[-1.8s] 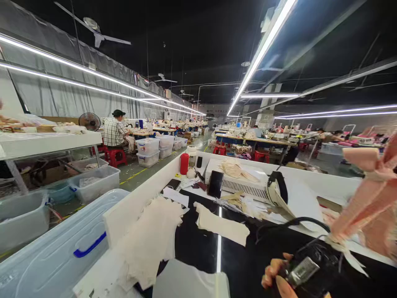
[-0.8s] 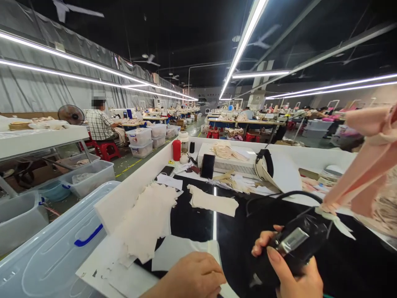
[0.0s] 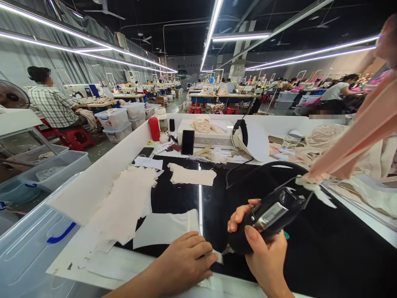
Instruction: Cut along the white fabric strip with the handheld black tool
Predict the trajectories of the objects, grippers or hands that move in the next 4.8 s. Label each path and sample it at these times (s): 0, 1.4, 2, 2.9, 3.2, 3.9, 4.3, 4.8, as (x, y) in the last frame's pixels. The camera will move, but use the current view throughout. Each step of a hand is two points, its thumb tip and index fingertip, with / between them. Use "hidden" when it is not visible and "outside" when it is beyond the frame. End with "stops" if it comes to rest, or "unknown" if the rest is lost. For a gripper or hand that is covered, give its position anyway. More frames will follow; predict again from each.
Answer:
black handheld cutting tool: (269, 218) (265, 218) (271, 220) (271, 227) (274, 226) (255, 210) (270, 216) (268, 219)
left hand: (215, 273)/(218, 258) (214, 270)/(216, 255) (212, 271)/(216, 254) (205, 248)/(210, 248) stops
right hand: (243, 220)/(249, 205) (241, 218)/(248, 205) (245, 219)/(250, 207) (245, 227)/(251, 212) (247, 226)/(252, 211) (231, 210)/(239, 199) (241, 215)/(249, 203) (241, 215)/(248, 204)

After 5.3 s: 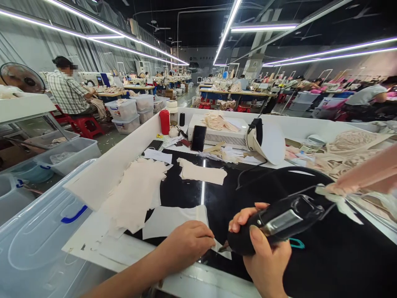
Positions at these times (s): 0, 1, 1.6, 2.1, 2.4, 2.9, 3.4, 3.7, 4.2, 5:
black handheld cutting tool: (278, 223) (287, 221) (269, 197) (258, 192) (252, 191) (253, 198) (251, 205) (247, 205) (250, 202) (265, 205)
white fabric piece with strip: (182, 222) (185, 223) (194, 243) (189, 237) (187, 236) (188, 238) (188, 240) (188, 240) (189, 239) (195, 226)
left hand: (213, 243)/(217, 248) (204, 236)/(209, 236) (202, 230)/(210, 226) (207, 241)/(216, 221) (205, 238)/(210, 221) (207, 239)/(214, 223) (206, 244)/(220, 221) (205, 244)/(222, 220) (206, 243)/(219, 221) (189, 230)/(197, 236)
right hand: (250, 220)/(259, 208) (259, 218)/(268, 206) (247, 195)/(255, 187) (240, 191)/(245, 190) (235, 192)/(241, 187) (234, 197)/(238, 191) (232, 204)/(238, 192) (229, 204)/(235, 194) (231, 203)/(238, 192) (241, 203)/(249, 192)

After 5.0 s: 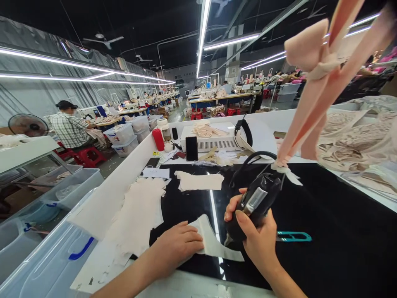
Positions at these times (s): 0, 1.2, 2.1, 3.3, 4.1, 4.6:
black handheld cutting tool: (256, 204) (269, 211) (235, 186) (248, 192) (242, 195) (248, 198)
white fabric piece with strip: (201, 239) (197, 252) (199, 251) stops
left hand: (196, 245)/(205, 250) (204, 230)/(212, 229) (203, 230)/(212, 228) (204, 231)/(213, 229) (208, 240)/(215, 241) (207, 242)/(213, 242)
right hand: (234, 206)/(240, 194) (248, 215)/(250, 202) (219, 187)/(227, 179) (228, 193)/(236, 184) (224, 198)/(230, 188) (228, 200)/(236, 191)

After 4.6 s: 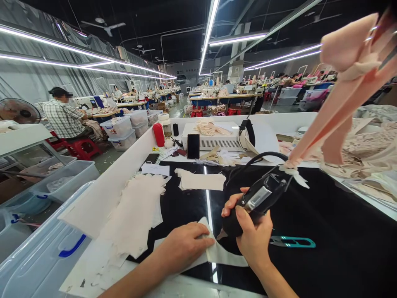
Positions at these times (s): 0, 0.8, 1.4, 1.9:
black handheld cutting tool: (256, 201) (263, 212) (258, 210) (259, 209)
white fabric piece with strip: (197, 250) (181, 233) (184, 236) (185, 237)
left hand: (206, 243)/(213, 244) (207, 246)/(211, 248) (206, 250)/(215, 250) (207, 251)/(218, 251)
right hand: (233, 203)/(241, 193) (237, 213)/(246, 200) (234, 211)/(242, 199) (236, 209)/(244, 199)

